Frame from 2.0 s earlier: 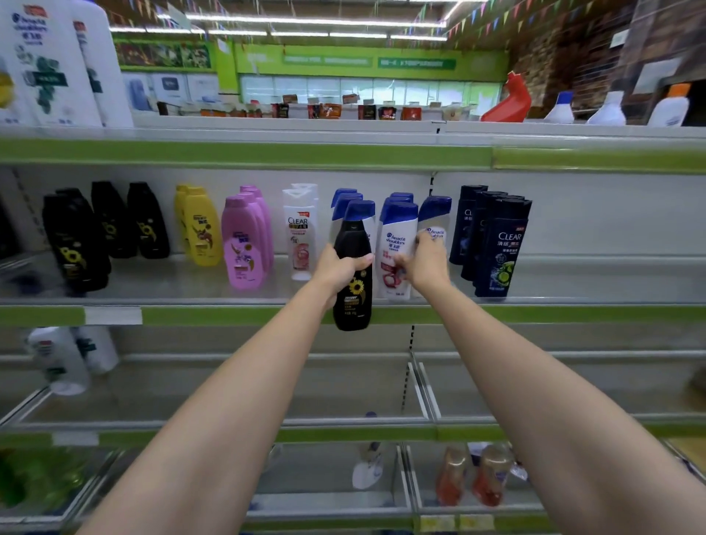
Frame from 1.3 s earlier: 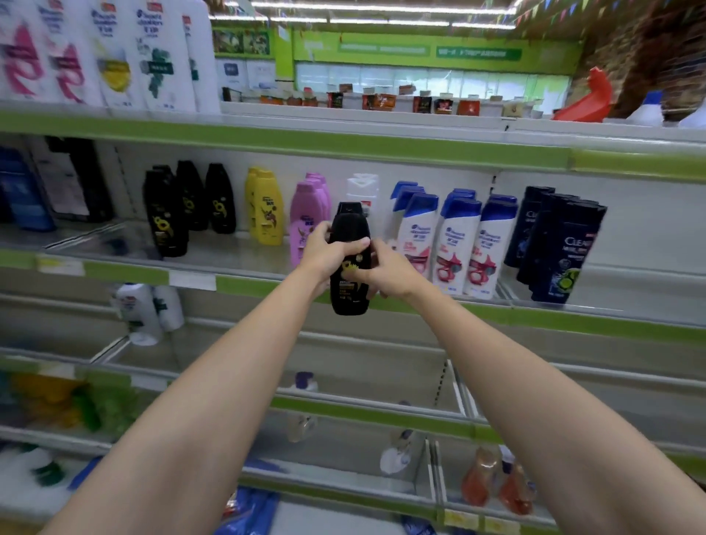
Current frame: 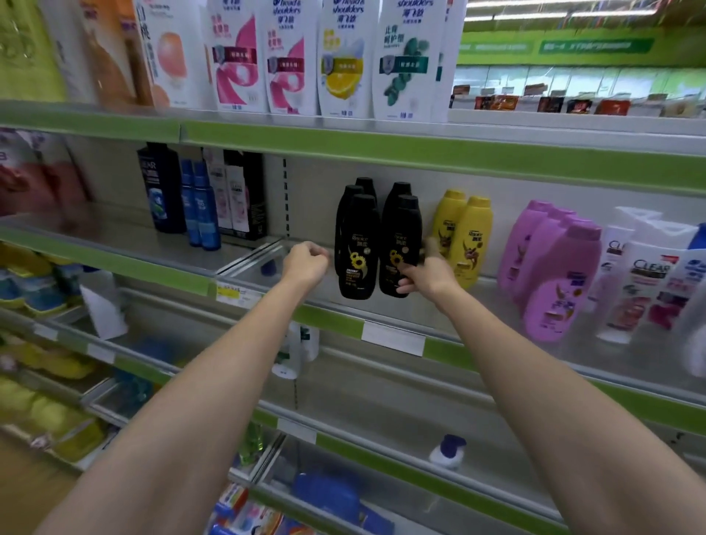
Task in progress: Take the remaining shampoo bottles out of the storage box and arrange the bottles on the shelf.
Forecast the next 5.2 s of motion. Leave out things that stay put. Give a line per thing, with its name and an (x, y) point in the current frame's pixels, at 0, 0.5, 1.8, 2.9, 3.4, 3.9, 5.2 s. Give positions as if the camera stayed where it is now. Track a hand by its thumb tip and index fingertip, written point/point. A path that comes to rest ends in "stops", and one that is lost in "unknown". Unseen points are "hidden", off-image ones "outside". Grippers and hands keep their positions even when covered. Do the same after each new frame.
black sunflower shampoo bottle: (365, 186) (365, 186) (365, 186) (359, 205) (369, 188) hidden hidden
left hand: (321, 259)/(329, 256) (328, 254)/(334, 250) (338, 221)/(371, 238) (360, 223)/(356, 215) (358, 224)/(364, 229) (353, 202)/(375, 219) (345, 204)/(379, 221)
right hand: (404, 266)/(412, 251) (401, 268)/(417, 249) (382, 233)/(375, 239) (393, 229)/(409, 227) (387, 225)/(399, 226) (389, 208)/(387, 227) (397, 213)/(369, 220)

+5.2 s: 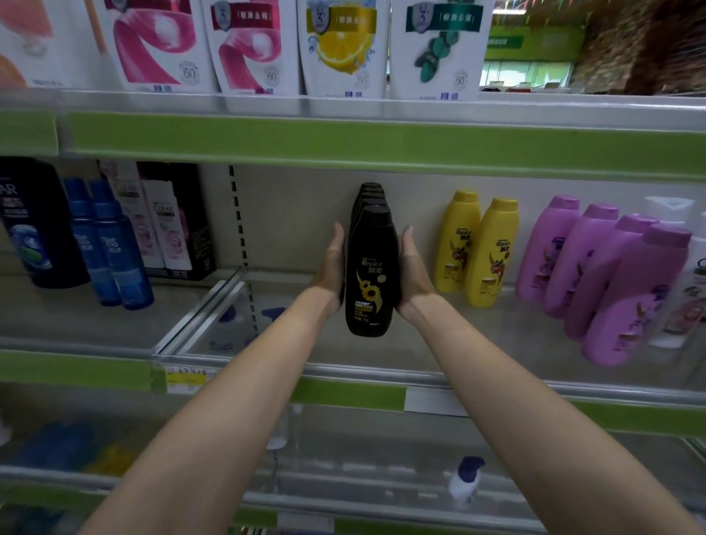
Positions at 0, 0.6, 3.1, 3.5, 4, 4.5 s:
pair of yellow shampoo bottles: (478, 249) (478, 249) (409, 235) stops
row of pink shampoo bottles: (609, 281) (609, 281) (609, 281) (609, 281) (616, 287) (584, 278)
left hand: (335, 222)/(382, 239) (330, 249)/(332, 261) (436, 263)/(404, 256) (472, 272)/(469, 260) (663, 321)/(600, 284) (630, 324)/(570, 278)
right hand: (407, 227)/(365, 237) (404, 255)/(407, 252) (413, 261)/(420, 248) (505, 280)/(514, 243) (705, 317)/outside (631, 353)/(622, 293)

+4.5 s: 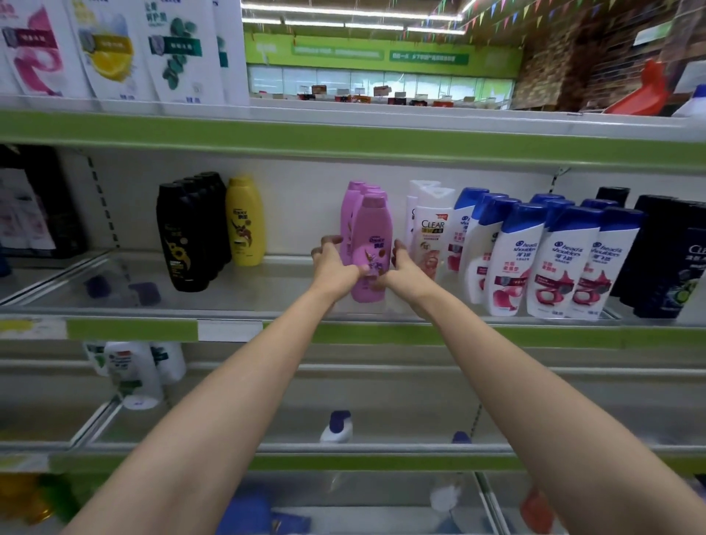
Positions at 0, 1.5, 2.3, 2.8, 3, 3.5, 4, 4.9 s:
row of pink shampoo bottles: (368, 243) (312, 240) (275, 236) (277, 234) (276, 235) (267, 219) (266, 232) (266, 232)
pair of white Clear bottles: (430, 228) (430, 228) (430, 228) (430, 228) (430, 228) (430, 228) (430, 233) (417, 223)
left hand: (371, 269)/(343, 240) (270, 214)/(302, 224) (258, 247)/(263, 232) (264, 244)/(258, 230) (262, 243)/(257, 227) (270, 243)/(253, 235) (387, 255)/(379, 239) (414, 242)/(408, 224)
right hand: (371, 290)/(381, 250) (320, 209)/(300, 222) (286, 205)/(259, 219) (284, 206)/(258, 218) (284, 207)/(260, 221) (303, 227)/(306, 230) (424, 260)/(432, 248) (390, 250)/(419, 231)

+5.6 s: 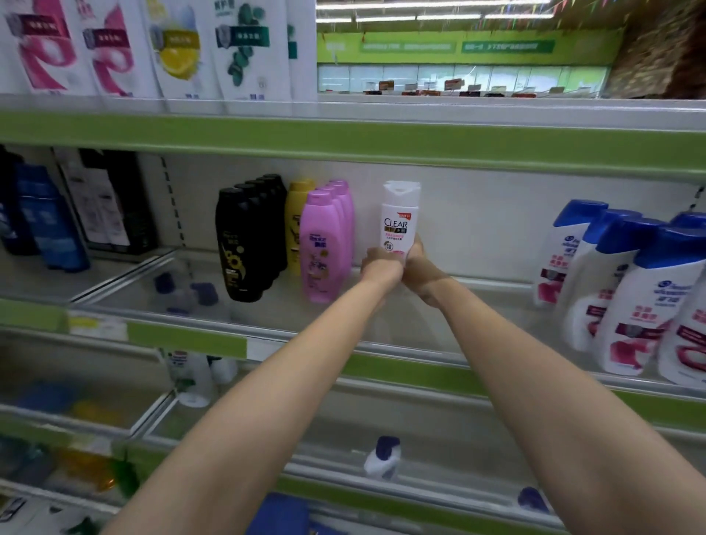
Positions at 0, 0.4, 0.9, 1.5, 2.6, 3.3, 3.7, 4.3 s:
pair of white Clear bottles: (398, 229) (373, 225) (375, 233) stops
row of blue-capped Head & Shoulders bottles: (618, 287) (618, 287) (618, 287) (618, 287) (588, 280) (571, 277) (545, 272) (454, 257)
left hand: (403, 258)/(393, 257) (380, 250)/(370, 249) (394, 254)/(364, 245) (606, 308)/(567, 281) (620, 306)/(575, 269) (608, 293)/(577, 260) (571, 286)/(543, 242) (495, 238)/(457, 227)
right hand: (382, 255)/(388, 243) (355, 249)/(368, 239) (395, 271)/(418, 244) (650, 305)/(650, 281) (588, 330)/(594, 290) (636, 255)/(582, 267) (582, 247)/(543, 255) (468, 226)/(439, 237)

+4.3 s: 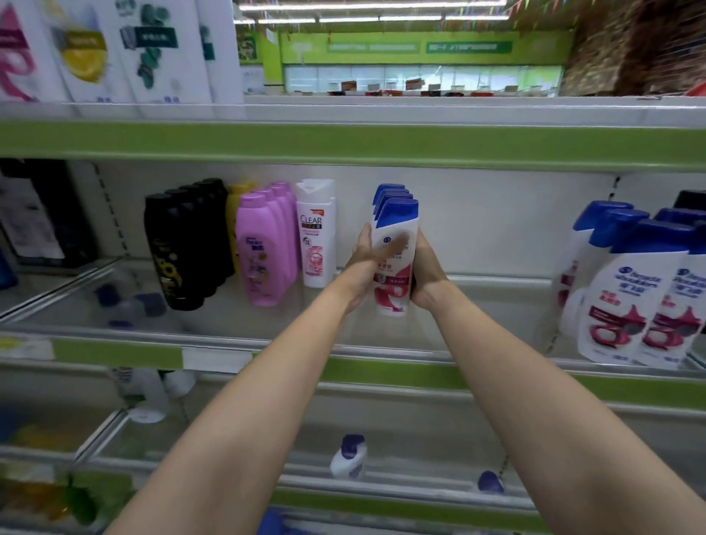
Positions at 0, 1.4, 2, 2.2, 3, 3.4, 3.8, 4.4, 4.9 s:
row of blue-capped Head & Shoulders bottles: (394, 254) (358, 250) stops
blue-capped Head & Shoulders bottles: (627, 295) (627, 295) (627, 295) (627, 295) (628, 293) (604, 288) (582, 283) (592, 287) (590, 287)
blue-capped Head & Shoulders bottle: (678, 300) (678, 300) (678, 300) (678, 300) (660, 287) (639, 275) (614, 272) (618, 270) hidden
pair of blue-capped Head & Shoulders bottles: (588, 254) (588, 254) (588, 254) (588, 254) (614, 231) (588, 237) (563, 234) stops
left hand: (421, 233)/(395, 224) (326, 235)/(353, 242) (492, 288)/(462, 289) (612, 307)/(541, 286) outside/(621, 239) (692, 286)/(609, 256) (651, 274)/(581, 242) (677, 286)/(564, 228) (576, 240)/(557, 239)
right hand: (404, 222)/(376, 234) (397, 226)/(380, 234) (546, 308)/(542, 291) (648, 319)/(660, 298) (654, 287)/(639, 271) (627, 286)/(596, 270) (626, 270)/(588, 266) (637, 242)/(594, 247) (653, 249)/(608, 259)

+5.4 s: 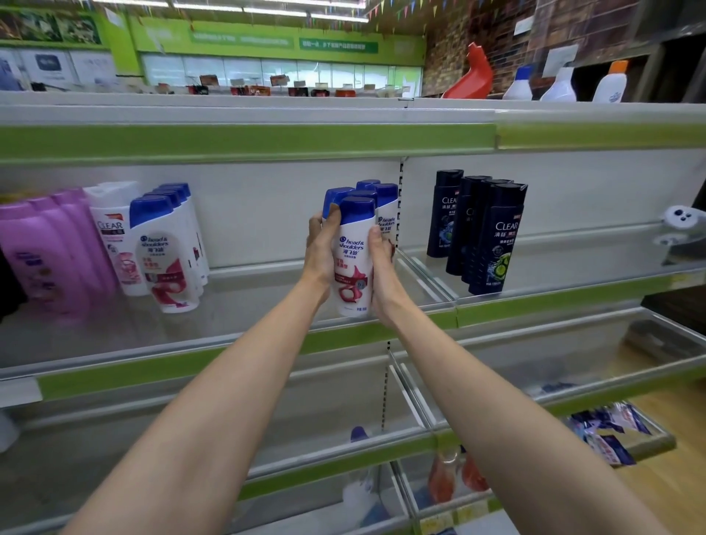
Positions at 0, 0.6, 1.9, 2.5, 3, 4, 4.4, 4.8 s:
blue-capped Head & Shoulders bottles: (354, 257) (317, 255) (227, 224) (225, 230) stops
pair of blue-capped Head & Shoulders bottles: (382, 215) (382, 215) (382, 215) (382, 215) (377, 229) (269, 242) (219, 246) (214, 249)
left hand: (342, 203)/(346, 218) (301, 205)/(318, 218) (205, 196)/(206, 222) (226, 218)/(207, 248) (380, 253)/(344, 236) (271, 251)/(263, 250) (205, 280)/(200, 272) (214, 279)/(198, 268)
right hand: (357, 226)/(364, 236) (293, 287)/(324, 237) (216, 256)/(220, 229) (287, 257)/(295, 230) (382, 267)/(403, 237) (266, 279)/(273, 248) (210, 283)/(232, 248) (229, 288)/(273, 240)

